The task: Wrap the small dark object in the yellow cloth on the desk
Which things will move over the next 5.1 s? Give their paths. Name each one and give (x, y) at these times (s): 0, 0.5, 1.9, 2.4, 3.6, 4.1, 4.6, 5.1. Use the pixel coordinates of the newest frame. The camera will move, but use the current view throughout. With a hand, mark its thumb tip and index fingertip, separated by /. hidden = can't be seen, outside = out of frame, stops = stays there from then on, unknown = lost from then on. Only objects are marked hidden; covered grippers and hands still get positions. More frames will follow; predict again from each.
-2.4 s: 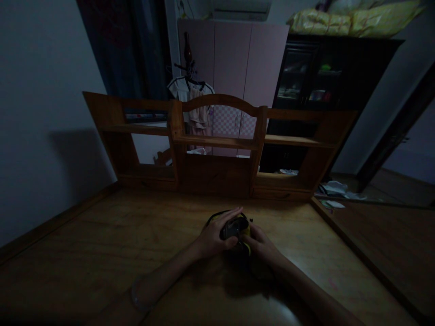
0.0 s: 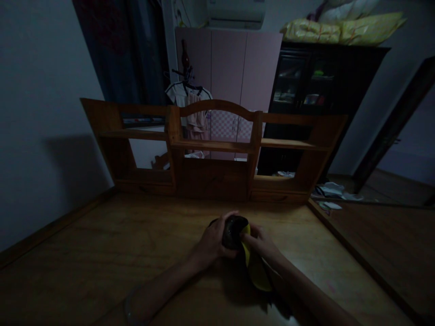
small dark glass cup: (232, 234) (234, 243) (233, 248) (233, 243) (234, 241) (234, 242) (235, 242) (233, 234)
left hand: (239, 255)/(236, 214) (241, 263)/(242, 221) (240, 275)/(243, 228) (242, 261)/(243, 223) (239, 248)/(240, 224) (238, 243)/(241, 225) (236, 238)/(241, 224) (240, 248)/(237, 214)

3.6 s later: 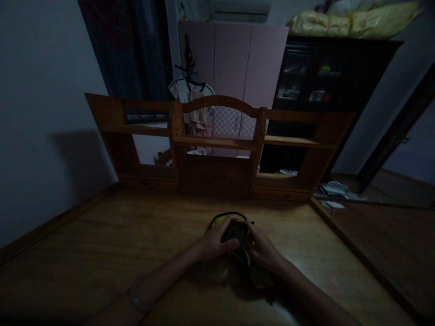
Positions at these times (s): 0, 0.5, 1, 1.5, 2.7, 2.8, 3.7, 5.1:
yellow cloth with dark edging: (251, 259) (251, 259) (251, 259) (250, 245) (245, 244) (244, 244) (246, 245) (250, 233)
left hand: (240, 244)/(241, 221) (240, 239)/(243, 221) (238, 234)/(243, 221) (241, 244)/(239, 211) (235, 232)/(241, 217) (233, 231)/(243, 219) (236, 237)/(248, 223) (245, 261)/(242, 217)
right hand: (243, 238)/(236, 224) (244, 237)/(236, 220) (243, 236)/(235, 220) (247, 228)/(243, 221) (243, 232)/(239, 210) (243, 231)/(241, 211) (244, 229)/(243, 212) (244, 229)/(239, 218)

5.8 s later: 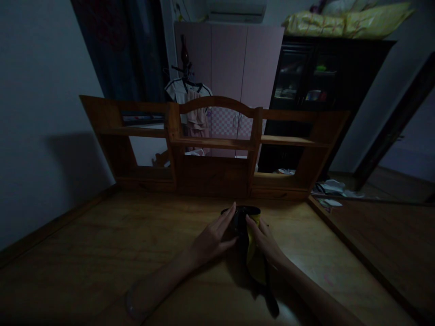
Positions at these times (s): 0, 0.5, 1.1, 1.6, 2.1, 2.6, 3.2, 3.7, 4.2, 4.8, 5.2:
small dark glass cup: (237, 225) (235, 229) (237, 234) (231, 238) (236, 232) (232, 229) (228, 224) (232, 230) (231, 229) (232, 233) (236, 238)
yellow cloth with dark edging: (253, 246) (254, 252) (255, 256) (251, 259) (253, 250) (252, 250) (246, 253) (244, 255) (243, 254) (246, 257) (249, 261)
left hand: (238, 239)/(236, 208) (239, 243)/(236, 211) (239, 251)/(241, 217) (225, 222)/(232, 204) (243, 253)/(241, 213) (241, 248)/(235, 210) (238, 241)/(229, 208) (241, 250)/(235, 215) (239, 247)/(231, 213) (240, 253)/(234, 216) (243, 262)/(239, 222)
right hand: (249, 218)/(243, 215) (247, 224)/(242, 219) (245, 229)/(240, 218) (238, 233)/(232, 225) (245, 225)/(240, 226) (243, 224)/(240, 226) (244, 224)/(239, 219) (242, 235)/(238, 215) (241, 231)/(242, 209) (239, 232)/(236, 217) (241, 233)/(237, 221)

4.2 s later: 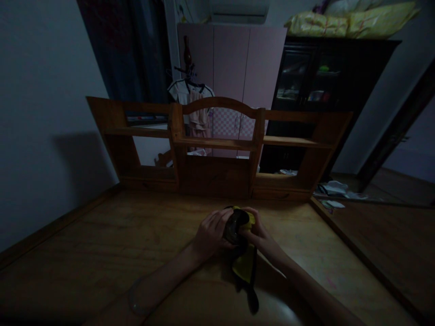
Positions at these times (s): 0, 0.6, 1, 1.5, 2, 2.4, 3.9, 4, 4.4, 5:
small dark glass cup: (233, 229) (234, 233) (238, 238) (239, 240) (239, 237) (240, 237) (240, 240) (240, 236) (239, 227) (239, 229)
yellow cloth with dark edging: (245, 254) (248, 257) (251, 261) (253, 263) (252, 261) (252, 260) hidden (255, 245) (254, 241) (252, 251)
left hand: (240, 247)/(234, 213) (242, 253)/(236, 216) (245, 262)/(241, 223) (245, 262)/(243, 222) (245, 260)/(242, 220) (246, 262)/(242, 221) (246, 260)/(247, 220) (246, 254)/(249, 220) (241, 240)/(240, 209) (238, 243)/(243, 212)
right hand: (243, 231)/(244, 209) (241, 232)/(238, 218) (243, 233)/(239, 222) (248, 232)/(242, 225) (248, 230)/(241, 215) (247, 230)/(242, 211) unknown

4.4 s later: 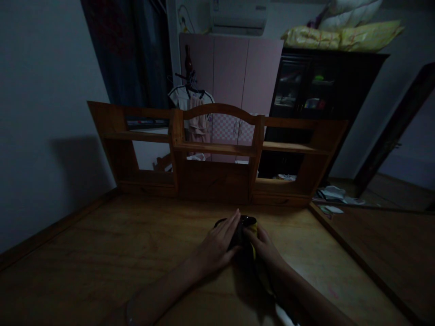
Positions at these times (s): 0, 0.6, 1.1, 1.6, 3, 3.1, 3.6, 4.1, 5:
small dark glass cup: (239, 234) (239, 235) (241, 241) (241, 240) (235, 246) (235, 247) (236, 249) (239, 232) (233, 233)
yellow cloth with dark edging: (254, 248) (253, 258) (250, 259) (252, 256) (249, 255) (249, 255) (248, 247) (252, 238) (252, 250)
left hand: (241, 247)/(240, 215) (238, 251)/(243, 219) (244, 262)/(255, 241) (245, 264)/(250, 232) (246, 269)/(243, 229) (246, 271)/(243, 229) (246, 277)/(243, 224) (241, 245)/(242, 218) (240, 249)/(236, 214)
right hand: (248, 228)/(244, 222) (246, 234)/(242, 221) (247, 242)/(244, 222) (248, 236)/(246, 230) (239, 242)/(236, 233) (240, 242)/(236, 233) (245, 241)/(239, 240) (247, 229)/(242, 234) (244, 234)/(241, 234)

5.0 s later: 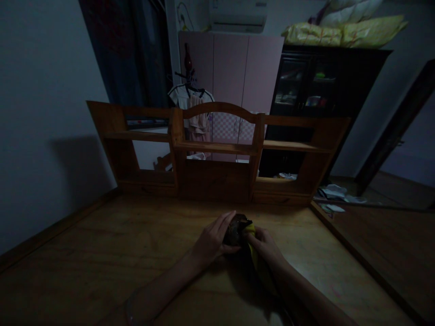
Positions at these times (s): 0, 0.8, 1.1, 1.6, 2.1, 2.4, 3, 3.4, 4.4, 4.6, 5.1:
small dark glass cup: (234, 233) (238, 243) stops
yellow cloth with dark edging: (253, 249) (253, 251) (252, 248) (252, 246) (251, 246) (251, 245) (253, 251) (252, 247) (251, 242) (252, 241) (253, 238)
left hand: (241, 249)/(237, 214) (247, 266)/(244, 222) (248, 269)/(244, 223) (249, 272)/(244, 223) (248, 274)/(244, 224) (248, 273)/(244, 224) (247, 267)/(244, 224) stops
right hand: (245, 233)/(241, 233) (244, 238)/(240, 225) (245, 237)/(241, 225) (245, 237)/(239, 228) (244, 238)/(238, 233) (245, 239)/(239, 234) (247, 240)/(242, 222) (246, 239)/(241, 225) (246, 235)/(241, 226) (247, 235)/(242, 228) (248, 234)/(248, 233)

